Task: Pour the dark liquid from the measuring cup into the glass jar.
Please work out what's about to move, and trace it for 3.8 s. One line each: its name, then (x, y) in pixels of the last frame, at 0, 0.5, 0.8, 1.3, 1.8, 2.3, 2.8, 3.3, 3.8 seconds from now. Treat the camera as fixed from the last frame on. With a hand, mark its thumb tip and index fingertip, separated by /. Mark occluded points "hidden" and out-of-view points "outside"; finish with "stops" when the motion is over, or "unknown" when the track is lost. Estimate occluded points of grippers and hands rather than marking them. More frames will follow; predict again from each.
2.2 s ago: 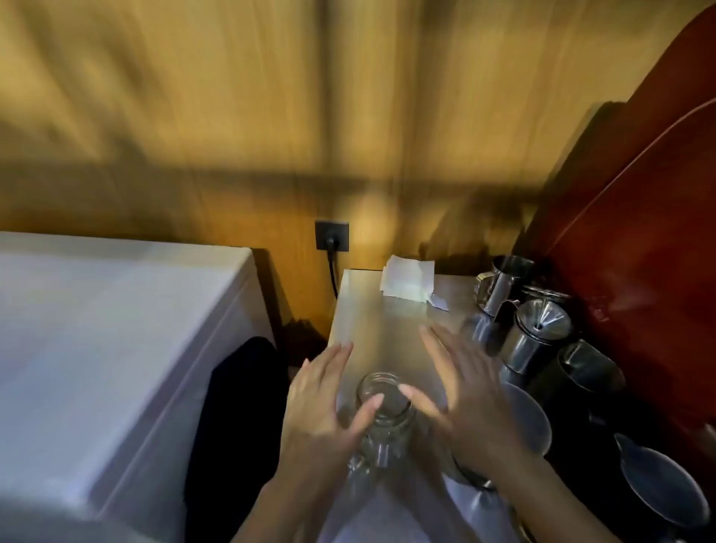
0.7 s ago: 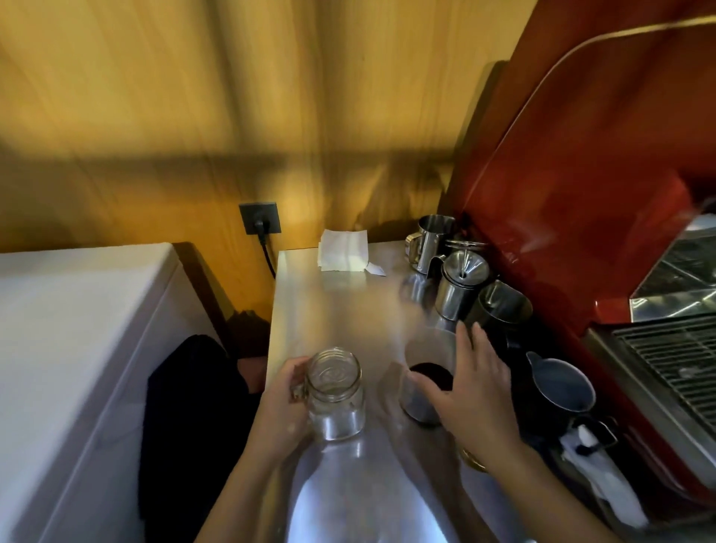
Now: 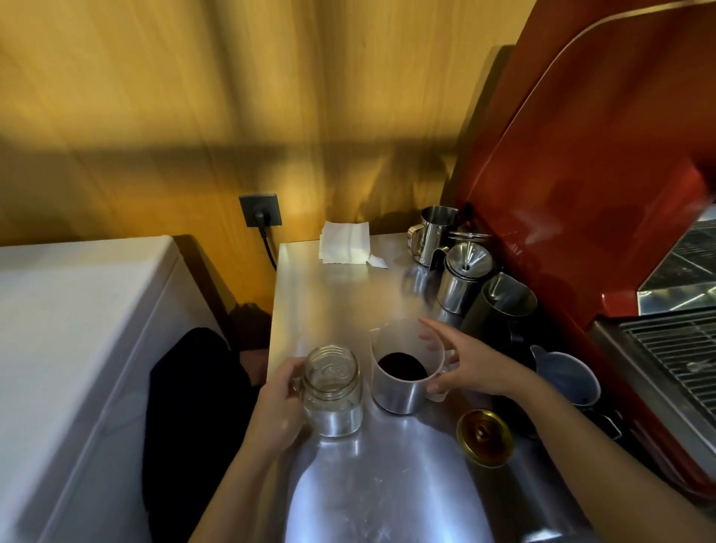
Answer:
translucent plastic measuring cup: (403, 368) (410, 362) (421, 358) (408, 340) (369, 313) (335, 318) (307, 332) (284, 335) (270, 335)
left hand: (309, 396)/(324, 366) (299, 408)/(310, 384) (298, 410)/(310, 384) (344, 428)/(316, 363) (365, 404)/(326, 351) (362, 400)/(323, 348) stops
right hand: (424, 392)/(418, 315) (434, 373)/(445, 382) (431, 343)/(431, 351) (437, 320)/(427, 321) (399, 286)/(393, 287) (349, 293)/(352, 284) (322, 311)/(339, 296) (315, 327)/(329, 306) (312, 332)/(330, 311)

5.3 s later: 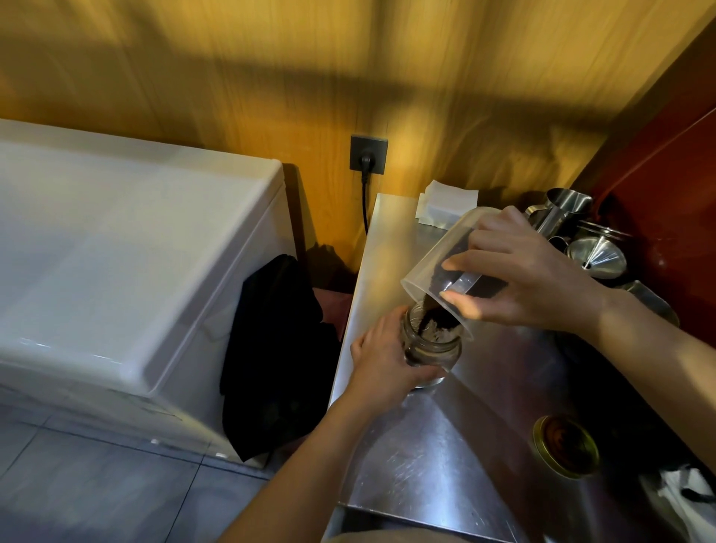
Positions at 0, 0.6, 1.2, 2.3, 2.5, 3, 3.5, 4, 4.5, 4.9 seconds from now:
right hand: (443, 285)/(452, 265) (442, 287)/(451, 265) (447, 289)/(455, 270) (444, 293)/(456, 274) (447, 292)/(457, 273) (444, 294)/(453, 275) (440, 293)/(452, 276) (442, 289)/(458, 273) (443, 291)/(457, 274) (439, 298)/(454, 280)

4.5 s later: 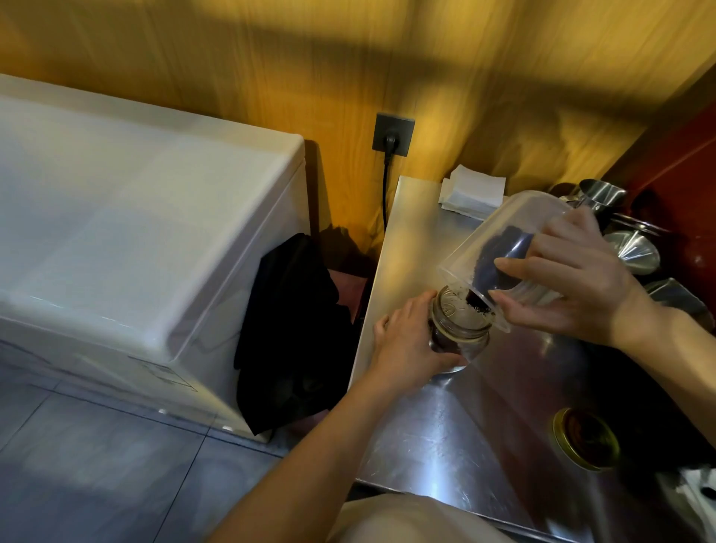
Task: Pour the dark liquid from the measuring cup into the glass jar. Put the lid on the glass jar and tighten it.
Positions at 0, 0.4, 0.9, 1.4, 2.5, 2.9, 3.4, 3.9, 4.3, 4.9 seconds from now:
clear glass mason jar: (459, 333) (458, 332) (458, 332) (460, 330) (457, 333) (455, 336) (454, 334) (453, 338) (453, 347) (469, 359)
translucent plastic measuring cup: (507, 254) (504, 254) (502, 253) (501, 250) (508, 254) (520, 256) (561, 299) (557, 324) stops
left hand: (468, 356)/(438, 287) (471, 356)/(441, 289) (469, 356)/(441, 288) (469, 356)/(440, 290) (465, 358)/(437, 290) (465, 359)/(437, 291) (465, 363)/(441, 292) (466, 371)/(440, 298) (464, 382)/(444, 308) (476, 397)/(469, 322)
right hand: (486, 275)/(500, 258) (483, 281)/(496, 264) (482, 285)/(496, 267) (480, 286)/(493, 270) (482, 289)/(497, 277) (490, 284)/(500, 270) (600, 275)/(601, 304) (590, 330)/(577, 341) (584, 338)/(582, 341) (544, 426)/(581, 402)

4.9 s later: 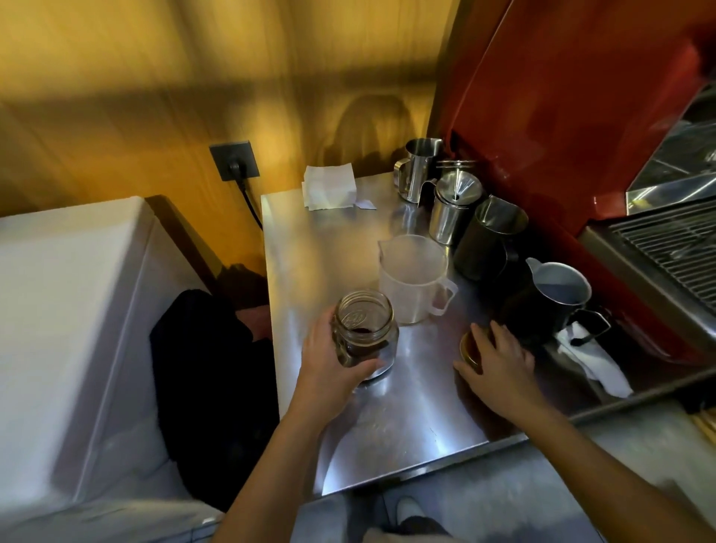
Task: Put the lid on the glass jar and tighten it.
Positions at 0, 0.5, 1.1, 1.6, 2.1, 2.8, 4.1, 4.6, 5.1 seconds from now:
clear glass mason jar: (366, 336) (365, 337) (365, 343) (364, 344) (362, 344) (363, 345) (354, 347) stops
gold metal jar lid: (477, 352) (451, 296) (348, 316) (346, 321) (341, 319) (340, 319) (334, 322) (334, 317) (333, 316)
left hand: (385, 365)/(353, 305) (385, 365)/(351, 304) (385, 360)/(348, 302) (383, 364)/(348, 306) (384, 358)/(345, 304) (383, 364)/(348, 310) (367, 369)/(347, 303) (379, 361)/(344, 309) (358, 378)/(326, 303)
right hand: (456, 356)/(474, 322) (429, 304)/(443, 277) (344, 340)/(342, 290) (353, 342)/(328, 294) (324, 343)/(337, 285) (339, 342)/(339, 289) (329, 345)/(341, 304) (320, 331)/(344, 301) (311, 332)/(332, 288)

